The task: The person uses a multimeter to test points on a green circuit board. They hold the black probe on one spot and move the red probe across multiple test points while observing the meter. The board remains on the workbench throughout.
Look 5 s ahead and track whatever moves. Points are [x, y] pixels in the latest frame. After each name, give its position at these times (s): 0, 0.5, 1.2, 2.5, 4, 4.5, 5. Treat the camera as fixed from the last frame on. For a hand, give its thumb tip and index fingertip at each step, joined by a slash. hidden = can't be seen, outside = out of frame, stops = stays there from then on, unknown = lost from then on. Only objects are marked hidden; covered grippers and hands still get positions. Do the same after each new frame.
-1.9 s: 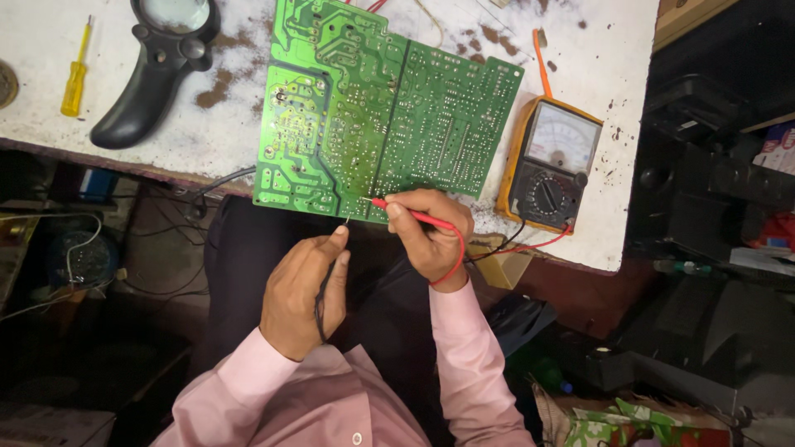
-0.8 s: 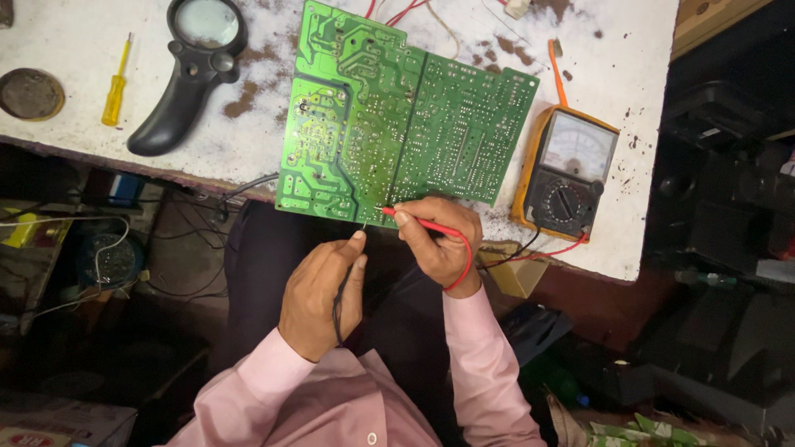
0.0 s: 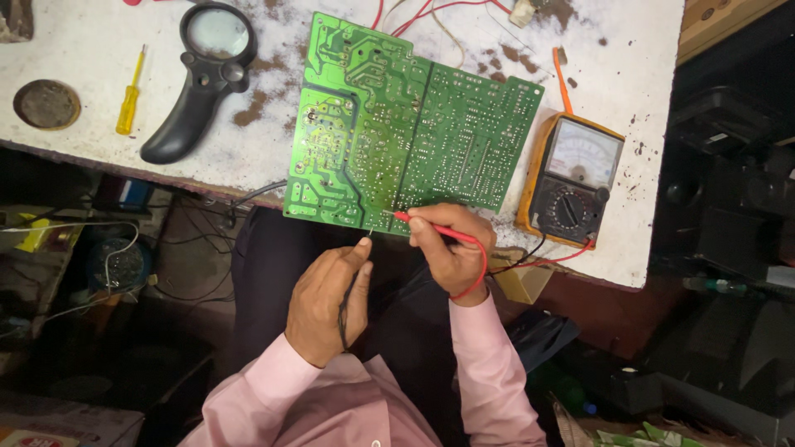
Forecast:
red multimeter probe: [432, 227] [414, 221] [411, 217] [413, 208] [411, 198] stops
right hand: [415, 217]/[412, 210] [395, 210]/[398, 198] [391, 205]/[394, 196] [394, 196]/[399, 186] [393, 188]/[399, 173] [387, 191]/[395, 174] [394, 187]/[400, 172]

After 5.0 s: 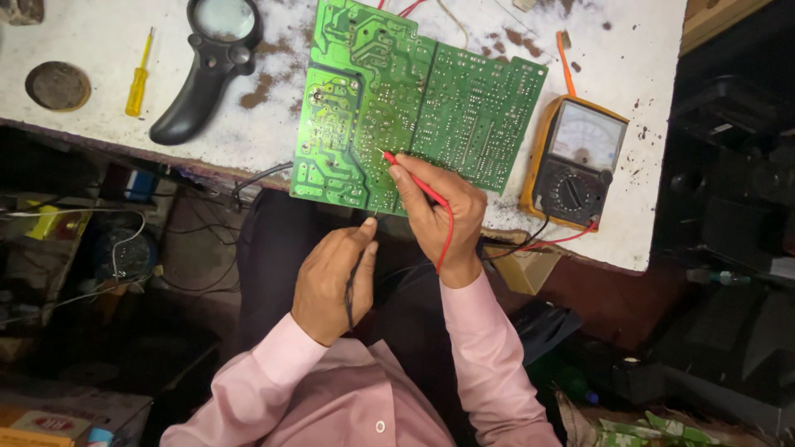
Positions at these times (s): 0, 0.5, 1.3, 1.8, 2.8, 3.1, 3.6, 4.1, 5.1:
red multimeter probe: [416, 180] [437, 222] [429, 219] [430, 218] [424, 219] [453, 200] [442, 199] [429, 203] [436, 196]
right hand: [398, 169]/[404, 154] [421, 208]/[422, 206] [411, 204]/[413, 203] [412, 203]/[414, 202] [408, 205]/[409, 206] [440, 195]/[442, 181] [430, 192]/[424, 189] [415, 193]/[414, 191] [423, 184]/[417, 183]

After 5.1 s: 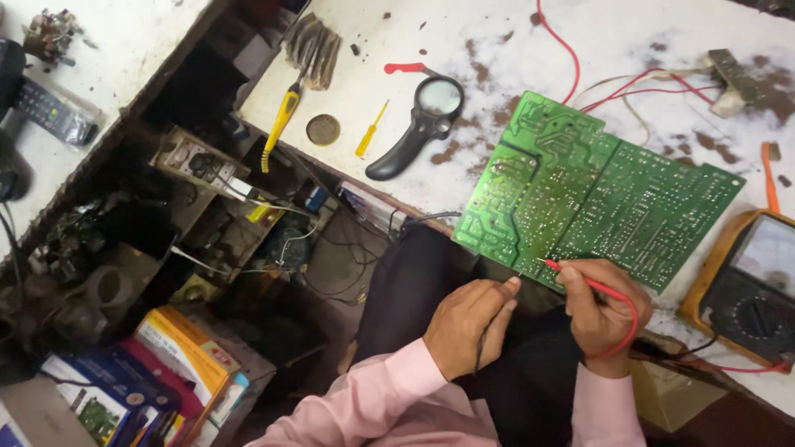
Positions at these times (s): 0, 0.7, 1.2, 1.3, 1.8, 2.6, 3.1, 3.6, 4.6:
red multimeter probe: [586, 281] [580, 285] [575, 286] [573, 286] [608, 291] [594, 322] [585, 317] [593, 309] [582, 303]
right hand: [574, 265]/[568, 263] [565, 271]/[563, 270] [559, 274]/[559, 272] [558, 276]/[557, 273] [597, 282]/[588, 270] [574, 303]/[582, 303] [569, 300]/[575, 298] [575, 289]/[588, 290] [568, 286]/[579, 286]

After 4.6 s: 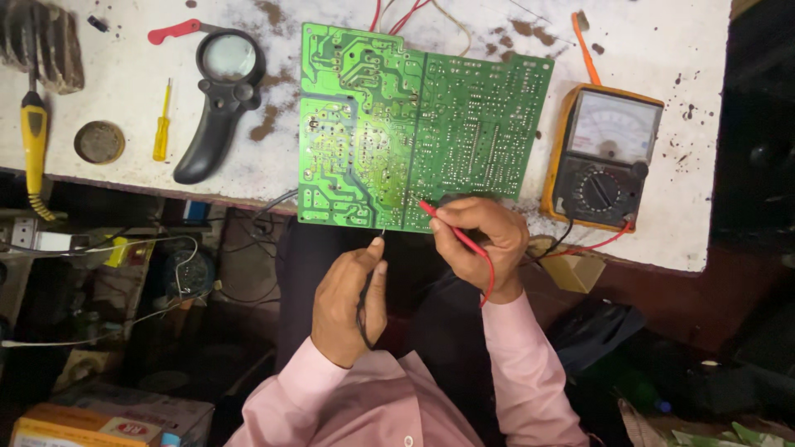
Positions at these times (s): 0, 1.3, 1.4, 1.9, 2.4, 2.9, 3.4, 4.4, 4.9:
red multimeter probe: [453, 230] [444, 225] [442, 225] [442, 224] [444, 223] [446, 220] [592, 209] [626, 210] [463, 210]
right hand: [437, 218]/[445, 215] [428, 215]/[434, 210] [426, 215]/[433, 210] [425, 213]/[433, 209] [426, 213]/[433, 210] [432, 210]/[438, 208] [592, 218]/[576, 200] [621, 218]/[628, 192] [442, 202]/[442, 194]

